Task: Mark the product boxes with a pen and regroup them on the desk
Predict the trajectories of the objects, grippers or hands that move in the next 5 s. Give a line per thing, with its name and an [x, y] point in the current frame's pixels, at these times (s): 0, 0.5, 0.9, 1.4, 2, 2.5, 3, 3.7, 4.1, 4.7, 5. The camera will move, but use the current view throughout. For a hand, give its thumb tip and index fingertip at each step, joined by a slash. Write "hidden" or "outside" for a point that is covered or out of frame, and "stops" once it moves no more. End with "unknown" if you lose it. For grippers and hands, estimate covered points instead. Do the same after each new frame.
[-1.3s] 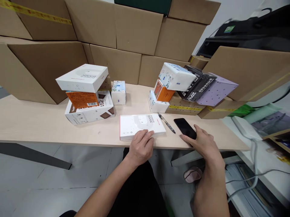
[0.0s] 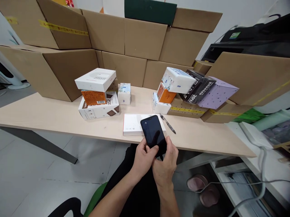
black smartphone: [154, 135] [155, 135] [176, 134] [194, 132] [193, 131] [193, 130] [193, 129] [190, 127] stops
flat white box with red edge: [137, 124] [137, 124] [137, 124] [145, 124] [136, 123] [135, 105] [136, 99] [133, 95] stops
white and blue tissue pack: [179, 81] [179, 81] [179, 81] [179, 81] [179, 81] [179, 81] [179, 81] [179, 80] [177, 77] [145, 125] [146, 118]
left hand: [158, 146]/[157, 142] [159, 145]/[157, 139] [148, 148]/[148, 145] [131, 133]/[136, 120] [127, 136]/[127, 126] [135, 118]/[130, 109] [134, 107]/[127, 99] [164, 95]/[168, 80] [167, 87]/[176, 72] [120, 122]/[125, 115] [135, 120]/[136, 115]
right hand: [151, 146]/[169, 136] [151, 145]/[168, 134] [170, 141]/[191, 131] [191, 136]/[203, 128] [190, 134]/[201, 129] [190, 133]/[197, 129] [187, 134]/[190, 130] [180, 135]/[180, 131] [182, 136]/[181, 133] [170, 131]/[169, 128] [157, 124]/[158, 117]

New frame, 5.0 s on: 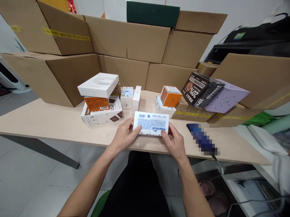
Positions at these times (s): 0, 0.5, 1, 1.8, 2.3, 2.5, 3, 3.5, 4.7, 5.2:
black and clear pen: [173, 128] [173, 128] [173, 128] [173, 128] [173, 128] [173, 128] [195, 116] [181, 124] [203, 130] [172, 131]
left hand: [140, 126]/[140, 121] [135, 125]/[138, 119] [139, 122]/[140, 120] [139, 126]/[138, 117] [139, 127]/[142, 120] [140, 130]/[143, 123] [154, 136]/[158, 130] stops
right hand: [162, 131]/[163, 122] [172, 128]/[168, 126] [173, 129]/[168, 124] [173, 130]/[168, 127] [177, 130]/[171, 127] [177, 129]/[178, 127] [185, 125]/[187, 127] [165, 119]/[163, 124] [186, 121]/[184, 119] [174, 130]/[168, 125]

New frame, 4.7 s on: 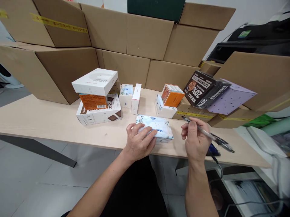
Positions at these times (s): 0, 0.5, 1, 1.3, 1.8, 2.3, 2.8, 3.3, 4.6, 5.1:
black and clear pen: [208, 134] [172, 132] stops
black smartphone: [213, 150] [213, 150] [203, 137] [205, 141] [206, 171] [175, 163] [170, 158] [188, 149] [205, 142] [205, 142]
white and blue tissue pack: [155, 128] [154, 128] [155, 128] [154, 130] [145, 132] [145, 132] [145, 132] [145, 132] [135, 77] [127, 84]
left hand: [153, 138]/[158, 132] [153, 137]/[156, 131] [152, 136]/[157, 131] [151, 137]/[158, 130] [162, 175]/[162, 161] [167, 162]/[160, 155] [166, 159]/[159, 153] [152, 157]/[146, 152] [139, 91]/[131, 76] [158, 94]/[155, 82]
right hand: [189, 123]/[186, 120] [174, 131]/[168, 126] [196, 143]/[212, 135] [198, 145]/[213, 136] [184, 166]/[212, 156] [157, 163]/[187, 157] [155, 163]/[184, 155] [176, 155]/[205, 147] [186, 140]/[187, 134] [183, 139]/[183, 133]

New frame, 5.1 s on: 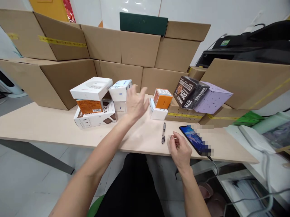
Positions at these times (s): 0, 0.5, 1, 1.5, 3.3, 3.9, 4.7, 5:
small orange and green box: [163, 99] [163, 95] [137, 131] [136, 130] [137, 124] [137, 124] stops
left hand: [147, 98]/[144, 87] [166, 98]/[162, 95] [133, 139]/[136, 127] [133, 143]/[123, 125] unknown
right hand: [172, 137]/[172, 133] [174, 137]/[174, 133] [171, 138]/[173, 133] [147, 138]/[149, 126] [143, 140]/[146, 128] [143, 141]/[146, 128] [131, 138]/[143, 127] [139, 134]/[146, 128]

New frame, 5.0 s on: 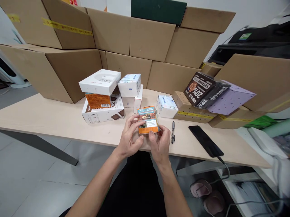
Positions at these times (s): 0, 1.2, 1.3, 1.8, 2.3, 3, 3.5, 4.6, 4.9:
black and clear pen: [173, 132] [173, 132] [173, 132] [179, 128] [188, 112] [183, 111] [182, 111] [191, 109] [170, 125]
left hand: [144, 135]/[146, 122] [145, 132]/[147, 120] [145, 132]/[147, 120] [145, 133]/[149, 123] [147, 133]/[155, 125] stops
right hand: [150, 132]/[157, 126] [179, 131]/[174, 124] [180, 133]/[171, 126] [174, 128]/[174, 128] [176, 110]/[177, 109] [169, 114]/[165, 119] [166, 115]/[164, 120] [174, 116]/[172, 120] [166, 132]/[170, 135]

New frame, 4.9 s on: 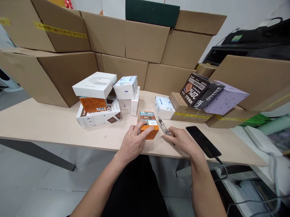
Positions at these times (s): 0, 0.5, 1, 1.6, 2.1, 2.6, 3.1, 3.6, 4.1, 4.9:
black and clear pen: [165, 128] [167, 128] [170, 133] stops
black smartphone: [203, 142] [203, 142] [201, 138] [185, 145] [163, 140] [163, 139] [192, 138] [198, 139] [199, 138] [199, 142]
small orange and green box: [148, 124] [148, 124] [151, 126] [152, 133] [152, 133] [152, 133] [152, 133] [150, 126] [134, 120] [128, 115]
left hand: [142, 136]/[153, 127] [142, 134]/[152, 127] [144, 135]/[151, 125] [146, 149]/[147, 140] [159, 150]/[153, 153] [159, 150]/[153, 153] [154, 149]/[151, 149] [157, 135]/[150, 124] [139, 130]/[135, 120] [146, 136]/[145, 137]
right hand: [163, 135]/[168, 137] [169, 131]/[173, 137] [201, 146]/[212, 137] [177, 154]/[202, 142] [156, 150]/[182, 142] [156, 150]/[181, 141] [183, 145]/[208, 137] [195, 144]/[208, 135] [195, 137]/[203, 129] [157, 110]/[163, 107]

